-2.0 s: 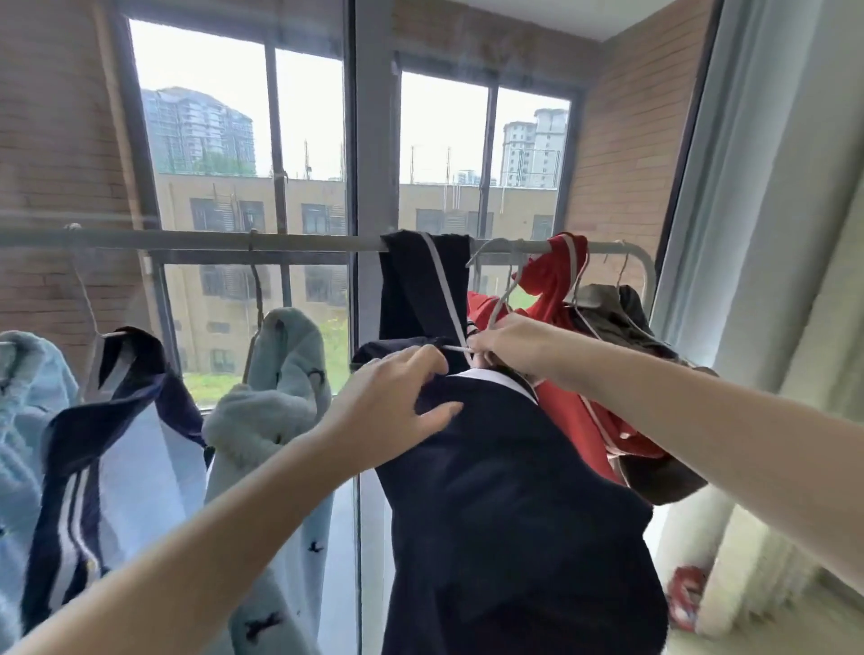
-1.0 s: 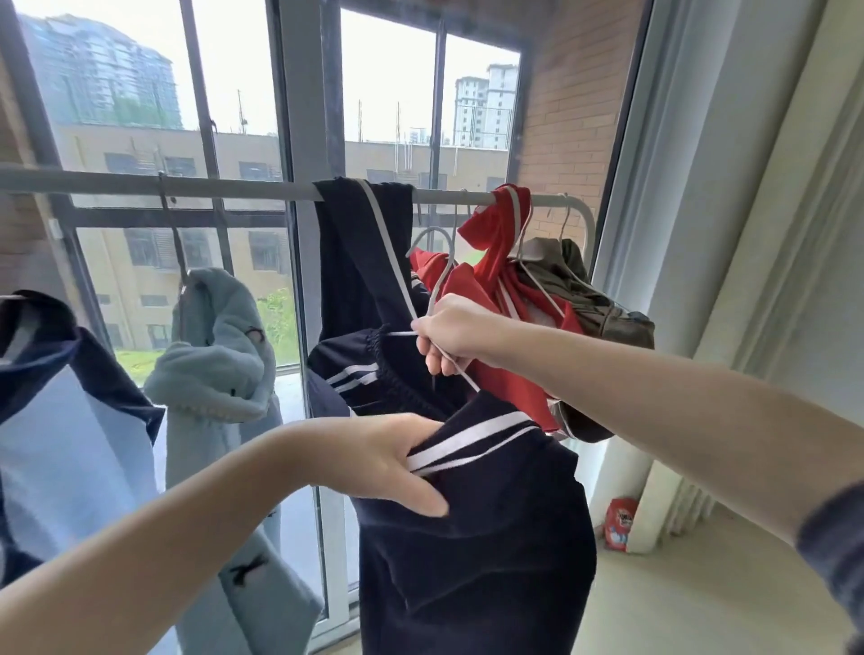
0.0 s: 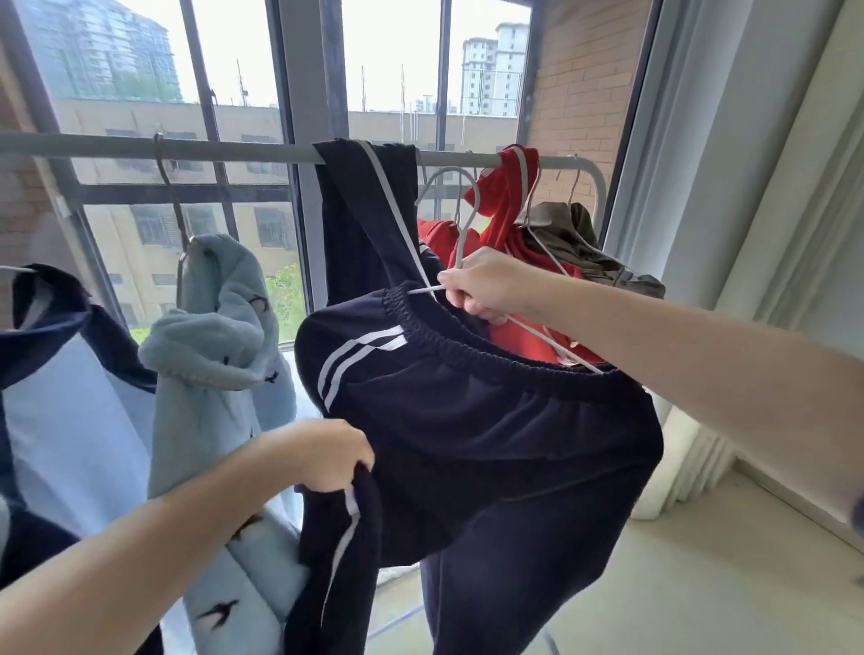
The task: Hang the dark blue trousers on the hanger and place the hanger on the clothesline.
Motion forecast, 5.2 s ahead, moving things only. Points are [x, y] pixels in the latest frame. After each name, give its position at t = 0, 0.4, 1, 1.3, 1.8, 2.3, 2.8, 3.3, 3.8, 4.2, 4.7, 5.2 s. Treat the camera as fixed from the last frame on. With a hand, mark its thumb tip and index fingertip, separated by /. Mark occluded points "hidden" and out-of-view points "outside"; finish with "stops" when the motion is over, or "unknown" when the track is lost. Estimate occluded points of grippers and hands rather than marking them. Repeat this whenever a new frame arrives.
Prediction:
dark blue trousers with white stripes: [473, 452] [496, 463] [502, 438] [492, 448] [480, 448] [452, 457] [429, 475] [423, 489] [453, 520] [469, 541] [473, 541] [463, 455]
white wire hanger: [459, 277] [459, 270] [497, 306] [501, 280] [497, 288] [446, 280] [422, 302] [432, 326] [508, 364] [519, 390] [488, 380] [407, 257]
left hand: [330, 461]/[357, 484] [406, 378]/[390, 363] [326, 314]/[319, 323] [348, 334]/[350, 328] [366, 309]/[373, 317] [366, 318]/[354, 336] [350, 333]/[331, 362] [354, 347]/[340, 370] [316, 392]/[322, 405] [359, 412]/[365, 421] [377, 416]/[374, 413] [259, 290]/[267, 284]
right hand: [445, 277]/[455, 303] [445, 271]/[458, 300] [475, 307]/[510, 336] [479, 283]/[507, 316] [472, 291]/[507, 325] [536, 329]/[518, 335] [562, 363]/[555, 328] [531, 381]/[519, 349] [505, 358]/[519, 403] [511, 385]/[514, 420] [480, 375]/[489, 413] [400, 254]/[421, 291]

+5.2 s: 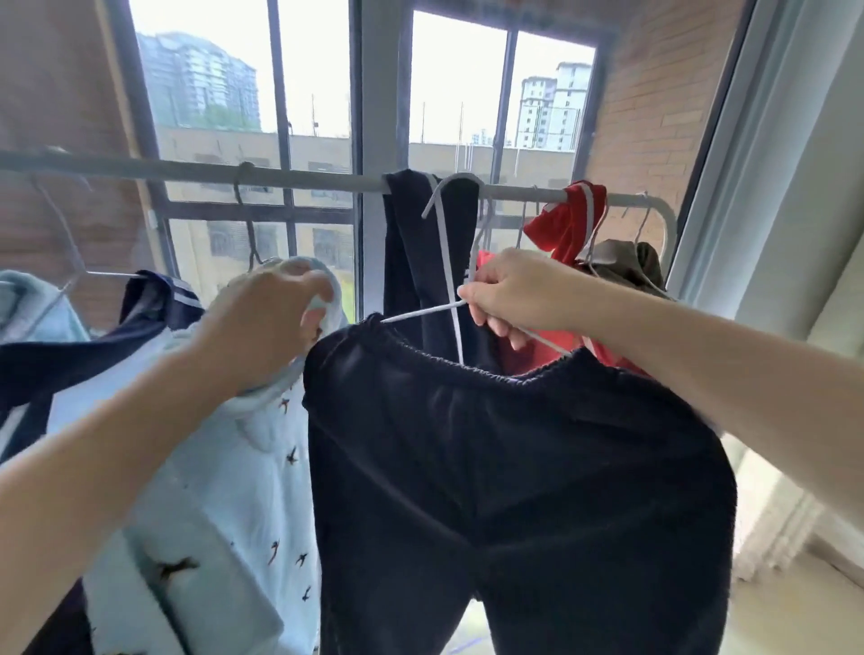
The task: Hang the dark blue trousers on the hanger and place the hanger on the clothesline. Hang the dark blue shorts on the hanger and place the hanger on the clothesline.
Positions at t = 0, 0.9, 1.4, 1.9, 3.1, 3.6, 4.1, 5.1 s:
dark blue trousers with white stripes: [513, 500] [433, 407] [382, 417] [360, 405] stops
white wire hanger: [471, 286] [376, 215] [358, 274] [349, 270] stops
dark blue shorts with white stripes: [432, 257] [432, 257] [432, 257] [432, 257] [502, 354] [625, 458] [677, 524] [577, 542]
white wire hanger: hidden hidden hidden hidden [496, 289] [618, 341] [612, 399] [533, 428]
left hand: [321, 308]/[329, 302] [268, 215]/[276, 162] [251, 233]/[275, 171] [394, 187]/[379, 157] [454, 235]/[446, 268] [490, 401]/[491, 423] [544, 405]/[520, 364] [472, 427]/[460, 431]
right hand: [462, 282]/[480, 321] [379, 223]/[384, 238] [358, 272]/[354, 288] [479, 214]/[482, 217] [498, 321]/[507, 326] [618, 375]/[601, 373] [623, 436]/[599, 434] [652, 478]/[659, 464]

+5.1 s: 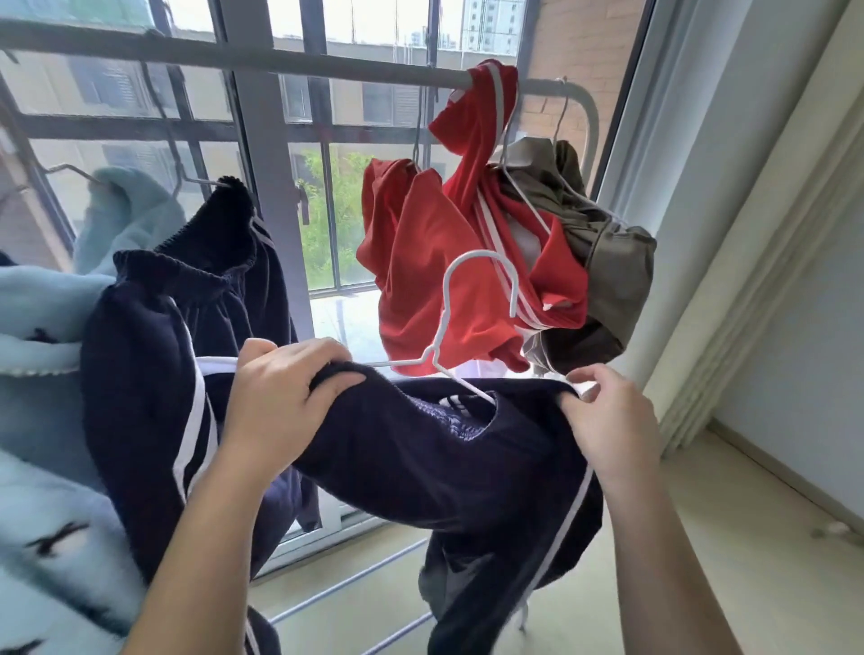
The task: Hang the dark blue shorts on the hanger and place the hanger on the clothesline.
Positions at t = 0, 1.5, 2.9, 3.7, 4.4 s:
dark blue shorts with white stripes: [452, 473] [453, 512] [413, 507] [414, 520] [426, 529]
white wire hanger: [435, 354] [568, 394] [551, 400] [569, 418] [568, 400]
left hand: [357, 359]/[350, 365] [298, 410]/[296, 383] [257, 372]/[253, 361] [284, 387]/[306, 406] [272, 385]/[307, 364]
right hand: [557, 392]/[565, 377] [514, 372]/[513, 415] [490, 389]/[494, 434] [505, 406]/[513, 452] [504, 391]/[509, 435]

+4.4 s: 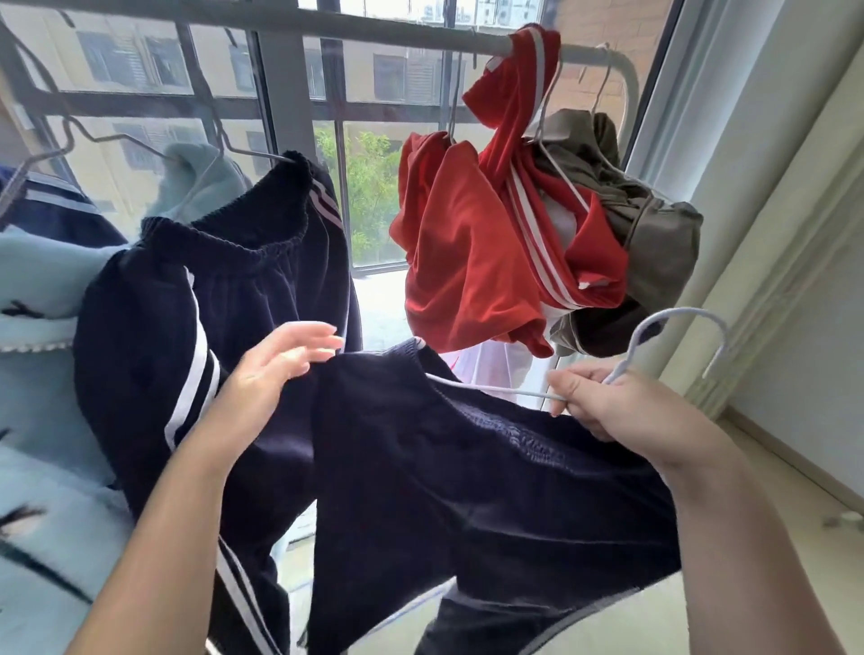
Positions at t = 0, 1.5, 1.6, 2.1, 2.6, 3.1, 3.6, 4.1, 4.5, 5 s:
dark blue shorts with white stripes: [473, 500] [440, 486] [432, 491] [422, 498] [448, 503] [469, 499] [473, 511] [465, 519] [510, 572] [581, 564]
white wire hanger: [610, 378] [412, 328] [396, 320] [440, 363] [511, 374] [552, 347] [541, 353] [522, 394] [571, 373] [562, 432]
left hand: [311, 357]/[343, 338] [388, 348]/[375, 376] [377, 343]/[366, 371] [409, 376]/[400, 403] [383, 411]/[387, 383] [346, 413]/[357, 410] [388, 434]/[388, 415] [388, 383]/[396, 383] [410, 380]/[417, 381] [442, 410]/[450, 397]
right hand: [543, 368]/[548, 412] [564, 384]/[555, 377] [584, 379]/[576, 366] [536, 388]/[545, 414] [503, 380]/[509, 408] [530, 338]/[550, 383] [524, 337]/[536, 381] [526, 396]/[521, 427] [569, 375]/[563, 406] [542, 422]/[537, 435]

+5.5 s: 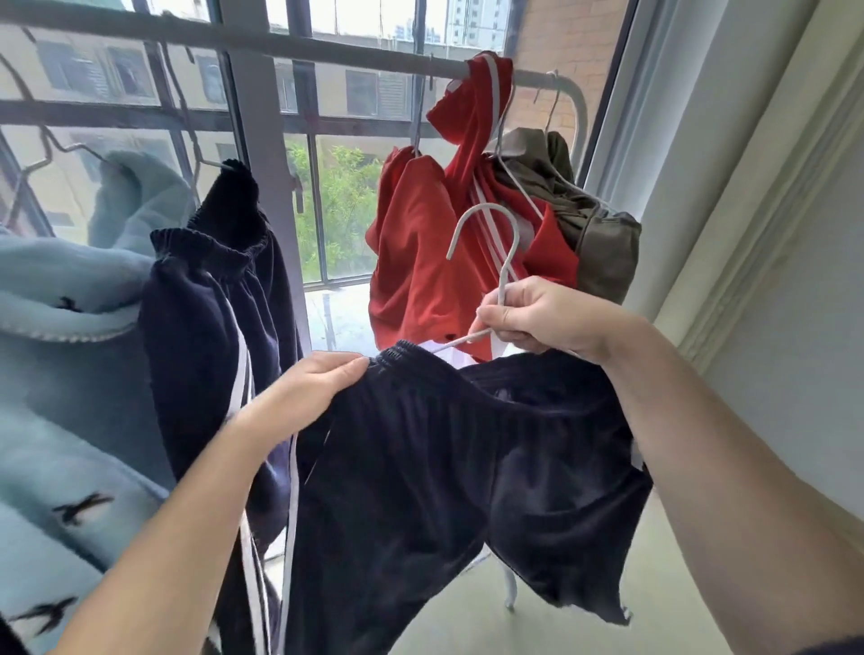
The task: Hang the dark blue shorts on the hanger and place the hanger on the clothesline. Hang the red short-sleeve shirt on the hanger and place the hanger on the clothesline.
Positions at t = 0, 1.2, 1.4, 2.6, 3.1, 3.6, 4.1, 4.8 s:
dark blue shorts with white stripes: [459, 473] [327, 215] [437, 315] stops
white wire hanger: [499, 313] [333, 143] [334, 154] stops
red short-sleeve polo shirt: [421, 257] [421, 257] [421, 257] [450, 242] [504, 266] [582, 307] [533, 390] [464, 403]
white wire hanger: [414, 146] [414, 146] [414, 146] [401, 154] [449, 195] [559, 214] [572, 286] [512, 316]
left hand: [374, 356]/[377, 387] outside/[254, 23] outside/[292, 14] [370, 42]/[337, 67] [393, 111]/[398, 58] [458, 262]/[424, 221] [410, 366]/[417, 375] [436, 401]/[432, 368]
right hand: [478, 310]/[473, 337] [328, 155]/[328, 166] [374, 124]/[381, 146] [409, 169]/[407, 179] [461, 210]/[452, 211] [533, 234]/[561, 237] [548, 277]/[540, 291] [500, 304]/[500, 291]

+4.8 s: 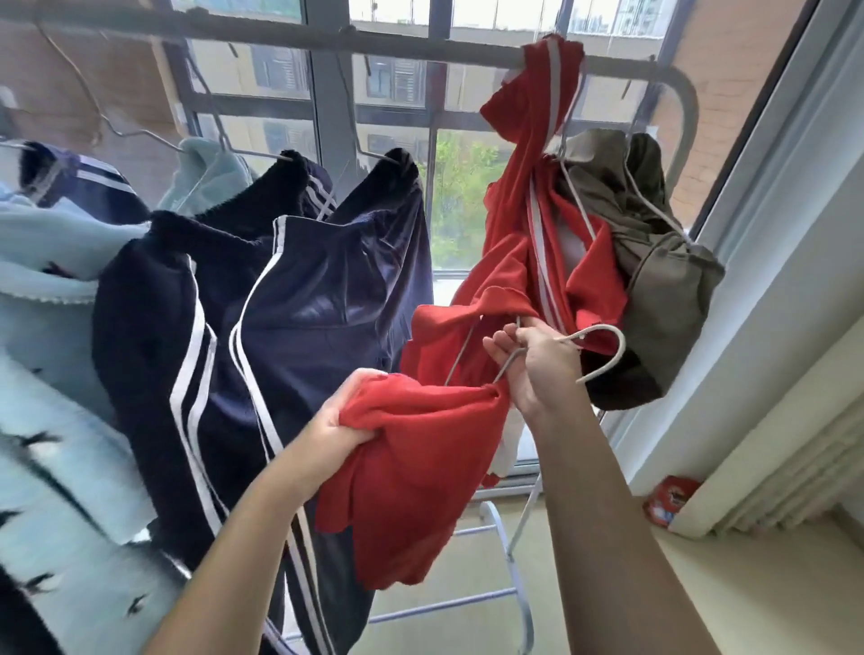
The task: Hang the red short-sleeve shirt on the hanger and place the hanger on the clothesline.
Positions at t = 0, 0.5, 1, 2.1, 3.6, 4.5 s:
red short-sleeve polo shirt: [425, 439] [431, 437] [485, 461] [517, 420] [439, 501] [442, 485]
white wire hanger: [520, 351] [501, 348] [536, 339] [610, 233] [417, 289] [444, 292]
left hand: [392, 428]/[403, 390] [389, 487]/[408, 503] [388, 335]/[399, 296] [385, 260]/[390, 255] [290, 346]/[308, 348] [315, 333]/[335, 337]
right hand: [511, 335]/[505, 320] [491, 327]/[486, 310] [502, 346]/[479, 340] [566, 241]/[558, 263] [588, 370]/[570, 317] [570, 380]/[551, 362]

